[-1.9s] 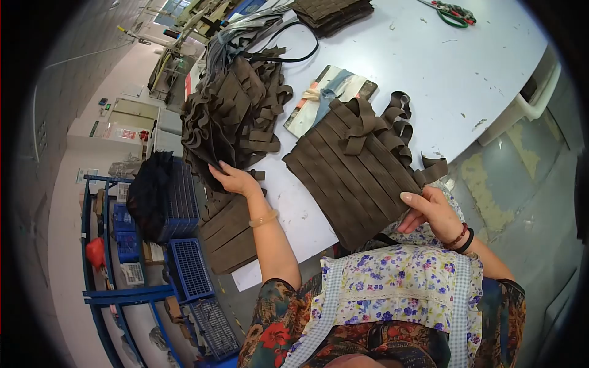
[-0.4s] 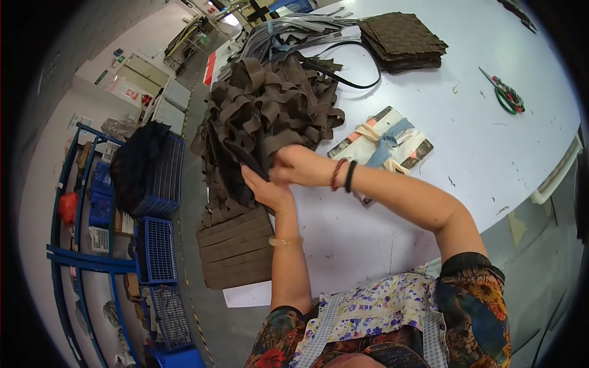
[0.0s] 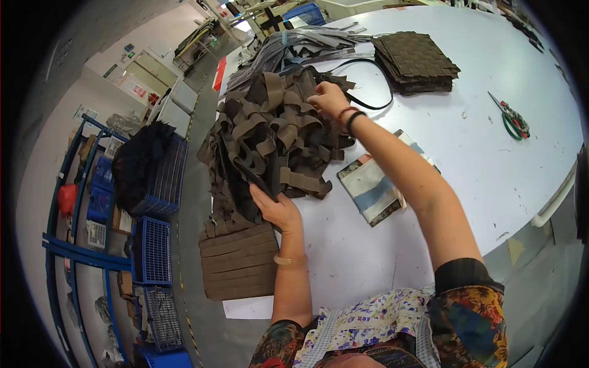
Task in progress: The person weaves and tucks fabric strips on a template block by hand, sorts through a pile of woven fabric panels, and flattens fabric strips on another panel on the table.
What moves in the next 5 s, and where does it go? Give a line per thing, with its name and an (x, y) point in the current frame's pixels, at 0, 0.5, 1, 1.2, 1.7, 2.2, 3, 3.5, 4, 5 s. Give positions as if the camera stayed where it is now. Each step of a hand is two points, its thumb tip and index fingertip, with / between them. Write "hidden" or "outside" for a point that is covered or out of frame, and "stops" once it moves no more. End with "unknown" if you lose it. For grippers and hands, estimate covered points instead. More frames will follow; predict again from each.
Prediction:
brown fabric strip panel: hidden (285, 80) (349, 16) (394, 40) (432, 213) (427, 213) (409, 227) (406, 221) (407, 216) (414, 222)
brown fabric strip panel: (238, 261) (238, 261) (238, 261) (238, 261) (238, 261) (238, 261) (227, 274) (234, 251) (246, 245) (247, 115)
pile of brown fabric panels: (265, 143) (262, 148) (273, 134) (273, 140) (277, 136) (279, 146) stops
left hand: (274, 189)/(248, 183) (274, 195)/(248, 188) (290, 184)/(259, 172) (301, 181)/(267, 163) (292, 176)/(271, 157) (420, 264)/(424, 232) (276, 254)/(252, 245) (202, 271)/(203, 274) (217, 265)/(223, 263) (230, 138)/(238, 139)
right hand: (304, 101)/(312, 94) (289, 91)/(299, 90) (407, 19)/(403, 16) (456, 45)/(448, 39) (454, 177)/(453, 164) (434, 170)/(437, 162) (427, 181)/(430, 175) (424, 175)/(428, 169) (423, 171)/(427, 165) (429, 176)/(434, 170)

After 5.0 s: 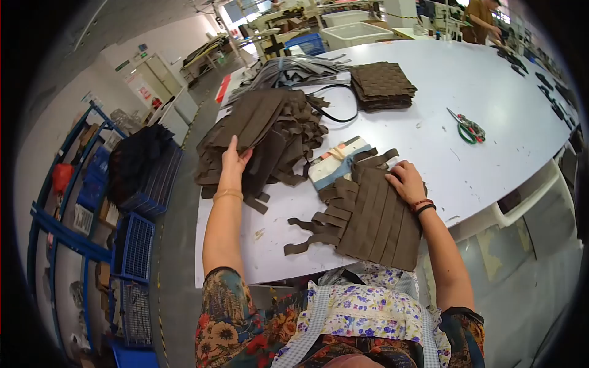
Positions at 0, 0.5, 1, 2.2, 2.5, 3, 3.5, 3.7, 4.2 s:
brown fabric strip panel: (375, 216) (379, 222) (386, 232) (374, 208) (355, 208) (365, 206) stops
cloth-wrapped template block: (339, 164) (339, 164) (348, 162) (372, 138) stops
left hand: (232, 135)/(238, 139) (314, 176)/(313, 169) (349, 173)/(346, 155) (341, 180)/(347, 174) (311, 185)/(306, 170) (354, 214)/(352, 188) stops
right hand: (388, 177)/(393, 173) (392, 173)/(399, 179) (397, 184)/(403, 186) (363, 155)/(375, 150) (349, 165)/(354, 159) (350, 186)/(356, 178) (351, 188)/(356, 179) stops

